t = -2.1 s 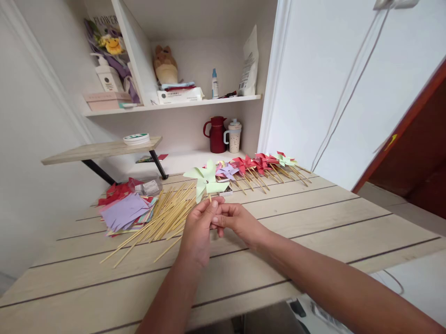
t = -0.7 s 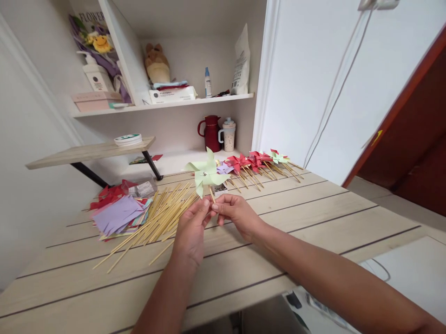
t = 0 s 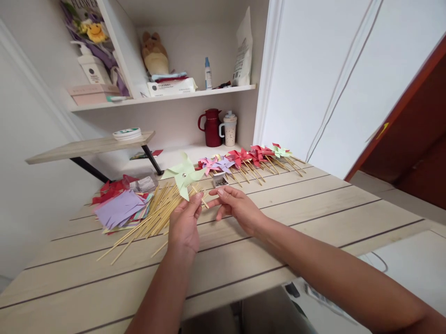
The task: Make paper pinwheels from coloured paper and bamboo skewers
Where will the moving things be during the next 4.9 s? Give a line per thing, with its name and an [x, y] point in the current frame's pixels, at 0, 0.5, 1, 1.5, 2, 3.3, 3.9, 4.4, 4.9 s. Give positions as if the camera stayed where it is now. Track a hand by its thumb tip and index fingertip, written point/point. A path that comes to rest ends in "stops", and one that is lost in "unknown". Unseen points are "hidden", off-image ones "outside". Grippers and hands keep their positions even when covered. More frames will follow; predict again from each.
light green paper pinwheel on a skewer: [185, 176] [200, 173] [200, 173] [237, 135] [271, 147] [257, 157] stops
left hand: [205, 193]/[200, 195] [214, 195]/[212, 197] [214, 194]/[212, 197] [205, 194]/[204, 190] [236, 219]/[243, 221] [232, 217]/[236, 221] [234, 221]/[238, 224] [212, 212]/[217, 214] [204, 213]/[203, 205]
right hand: [215, 189]/[212, 195] [208, 208]/[215, 204] [207, 208]/[214, 206] [236, 166]/[240, 169] [282, 166]/[277, 167] [267, 168]/[269, 168] [277, 160]/[274, 166] [234, 188]/[231, 192] [232, 198]/[232, 204]

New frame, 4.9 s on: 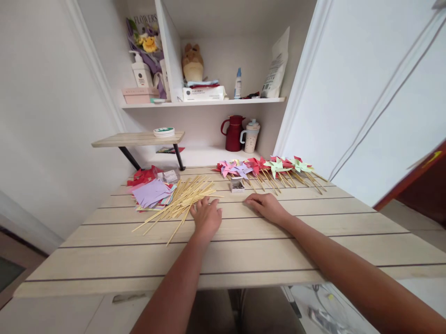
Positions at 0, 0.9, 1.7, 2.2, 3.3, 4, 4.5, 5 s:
purple paper square with diagonal cuts: [152, 193] [152, 193] [155, 191] [156, 191] [242, 184] [237, 195] [232, 196] [223, 189]
left hand: [219, 209]/[219, 202] [185, 179]/[191, 175] [162, 197]/[156, 191] [143, 192]/[149, 190] [221, 189]/[216, 171] [225, 190]/[231, 188] [229, 194]/[228, 192] [220, 188]/[219, 184]
right hand: [248, 201]/[246, 206] [245, 204]/[244, 209] [244, 205]/[244, 209] [245, 204]/[244, 208] [250, 183]/[251, 177] [246, 187]/[243, 179] [246, 188]/[245, 175] [238, 203]/[227, 197]

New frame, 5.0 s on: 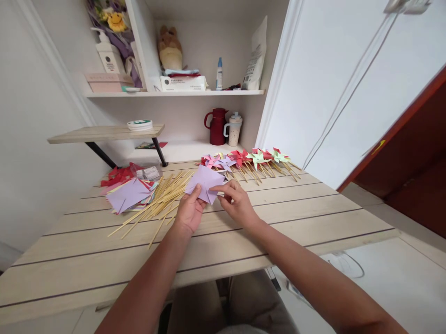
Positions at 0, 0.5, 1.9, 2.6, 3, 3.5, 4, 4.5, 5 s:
purple paper square with diagonal cuts: [206, 184] [210, 184] [214, 188] [215, 187] [211, 185] [217, 188] [217, 194] [220, 187] [218, 188]
left hand: [202, 183]/[202, 179] [209, 186]/[209, 182] [218, 192]/[215, 192] [216, 192]/[217, 196] [213, 190]/[214, 198] [215, 195]/[216, 199] [214, 197]/[218, 197] [215, 189]/[208, 181] [217, 192]/[215, 191]
right hand: [221, 197]/[210, 191] [215, 197]/[214, 197] [216, 194]/[221, 200] [226, 183]/[225, 179] [241, 173]/[239, 165] [219, 194]/[226, 166] [220, 194]/[220, 194] stops

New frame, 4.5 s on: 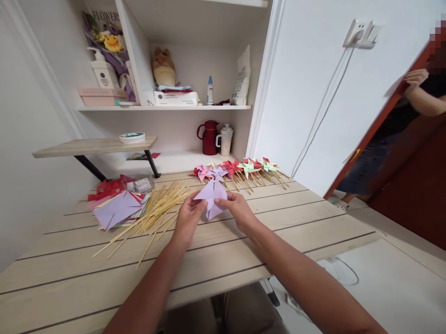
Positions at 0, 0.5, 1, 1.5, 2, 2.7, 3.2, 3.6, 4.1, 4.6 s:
purple paper square with diagonal cuts: [212, 199] [210, 200] [199, 198] [196, 197] [200, 196] [201, 194] [199, 193] [199, 194] [202, 194] [197, 194]
left hand: [207, 201]/[200, 192] [209, 203]/[207, 203] [201, 200]/[197, 201] [196, 198]/[193, 200] [198, 199]/[195, 201] [202, 200]/[198, 201] [202, 200]/[199, 201] [202, 200]/[199, 202] [204, 200]/[200, 202] [200, 199]/[197, 200]
right hand: [213, 200]/[214, 201] [212, 202]/[213, 203] [216, 195]/[216, 184] [217, 212]/[204, 204] [212, 206]/[200, 204] [208, 203]/[208, 205] [206, 202]/[209, 203] [205, 202]/[208, 205] [206, 204]/[210, 206] [206, 204]/[207, 205]

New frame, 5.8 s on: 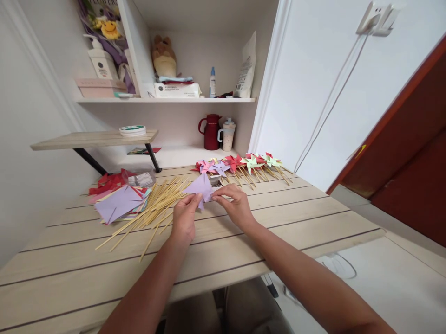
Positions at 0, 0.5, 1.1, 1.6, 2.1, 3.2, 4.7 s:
purple paper square with diagonal cuts: [202, 187] [205, 187] [206, 190] [214, 197] [216, 198] [202, 193] [203, 188]
left hand: [204, 194]/[202, 196] [208, 195]/[206, 197] [205, 194]/[203, 196] [211, 198]/[211, 203] [213, 198]/[212, 199] [200, 193]/[197, 193] [205, 194]/[202, 194]
right hand: [211, 196]/[210, 200] [212, 196]/[213, 198] [217, 191]/[218, 181] [213, 199]/[215, 197] [213, 196]/[215, 195] [202, 211]/[201, 203] [207, 199]/[211, 202]

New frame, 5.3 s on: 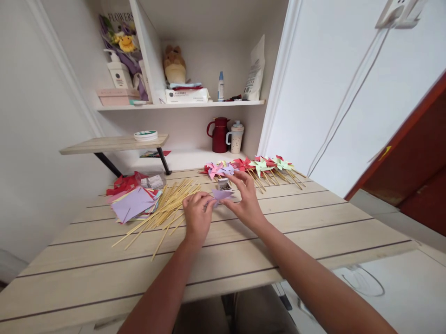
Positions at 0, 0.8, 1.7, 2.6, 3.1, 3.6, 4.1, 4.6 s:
purple paper square with diagonal cuts: [220, 196] [224, 197] [223, 192] [214, 197] [209, 195] [212, 193] stops
left hand: [215, 200]/[217, 202] [217, 201]/[219, 204] [221, 200]/[218, 195] [212, 197]/[210, 201] [208, 196]/[204, 198] [210, 195]/[207, 198] [213, 197]/[213, 198] [214, 197]/[213, 199]
right hand: [220, 199]/[224, 178] [220, 201]/[222, 202] [221, 198]/[223, 198] [228, 191]/[227, 184] [228, 203]/[220, 195] [223, 207]/[211, 201] [218, 204]/[217, 205] [218, 202]/[221, 205]

